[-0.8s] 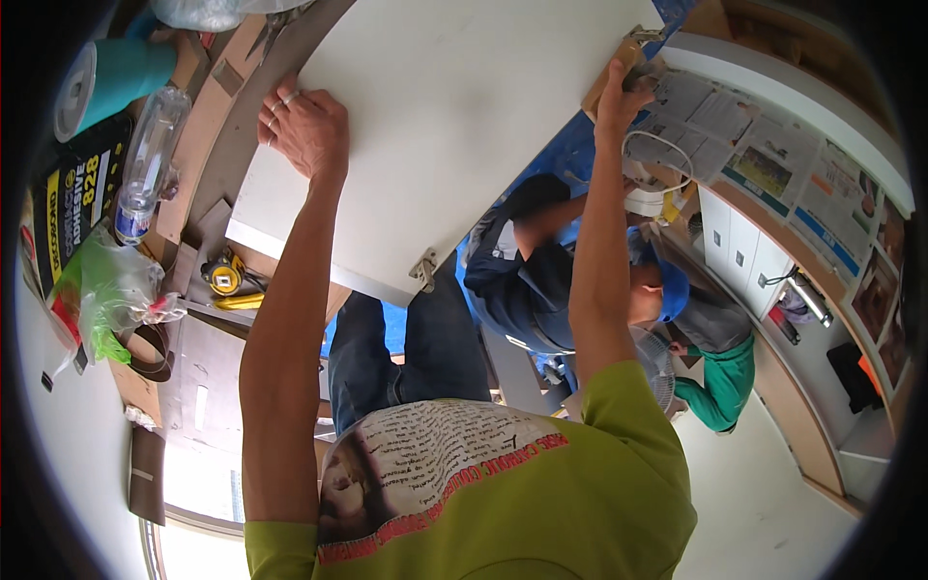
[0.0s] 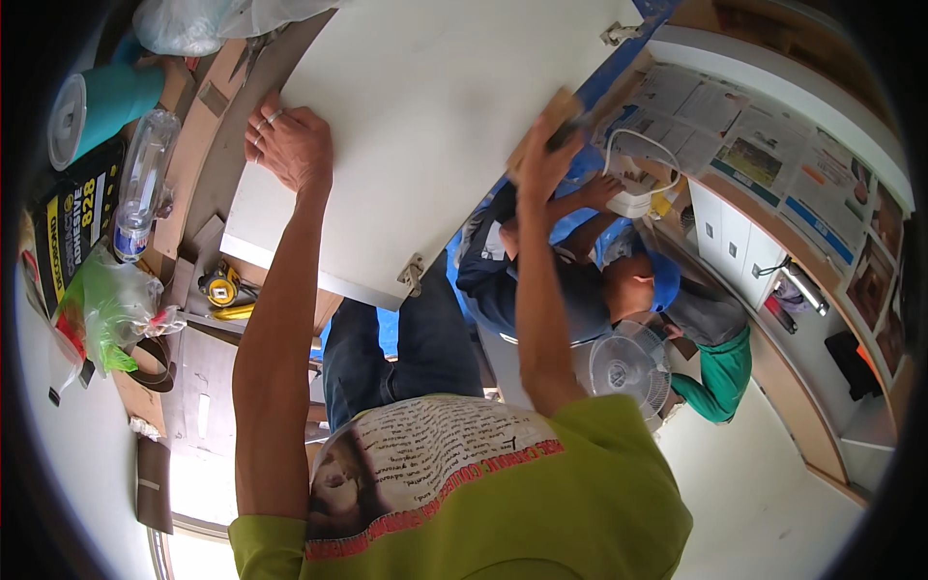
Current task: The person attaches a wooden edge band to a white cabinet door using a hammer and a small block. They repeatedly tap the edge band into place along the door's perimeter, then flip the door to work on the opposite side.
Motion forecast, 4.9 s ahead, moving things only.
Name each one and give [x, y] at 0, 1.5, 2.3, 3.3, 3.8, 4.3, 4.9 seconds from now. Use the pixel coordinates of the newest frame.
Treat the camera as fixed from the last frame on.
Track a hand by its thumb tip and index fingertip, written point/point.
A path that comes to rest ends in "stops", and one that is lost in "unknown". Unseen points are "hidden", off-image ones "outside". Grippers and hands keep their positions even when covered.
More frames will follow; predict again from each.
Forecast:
wooden sanding block with dark handle: [547, 130] [574, 109] [483, 206] [478, 212] [496, 190] [471, 220] [475, 217]
right hand: [537, 121]/[576, 130] [570, 98]/[603, 111] [472, 196]/[518, 191] [458, 211]/[505, 207] [480, 184]/[523, 186] [450, 218]/[498, 213] [460, 212]/[503, 209]

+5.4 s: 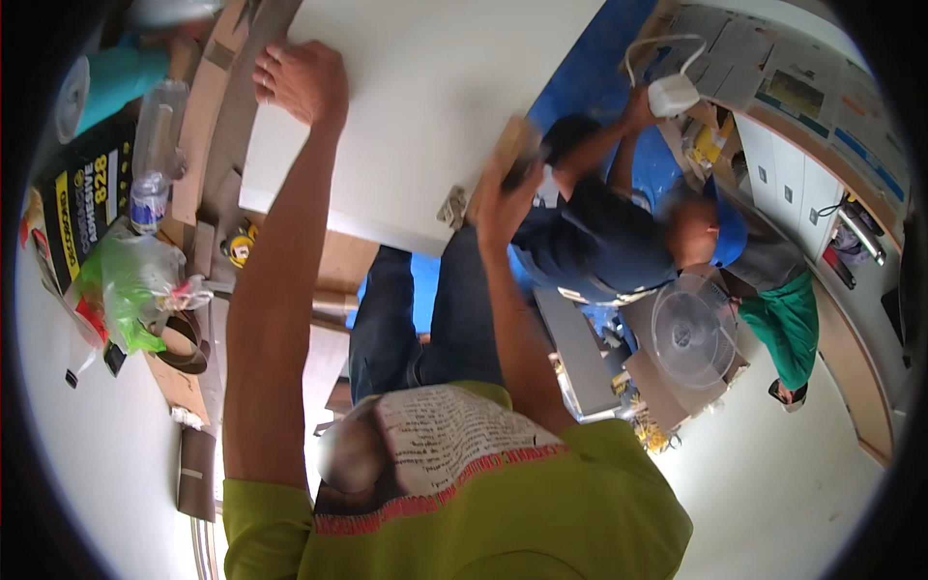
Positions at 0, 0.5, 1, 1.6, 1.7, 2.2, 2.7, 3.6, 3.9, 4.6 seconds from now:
wooden sanding block with dark handle: [509, 159] [532, 121] [548, 143] outside outside [603, 24] [586, 41] [602, 21] [553, 99] outside
right hand: [488, 160]/[531, 151] [514, 119]/[556, 118] [537, 145]/[569, 143] outside outside/[641, 2] [592, 5]/[626, 24] [578, 22]/[618, 39] [593, 5]/[627, 22] [544, 94]/[579, 101] outside

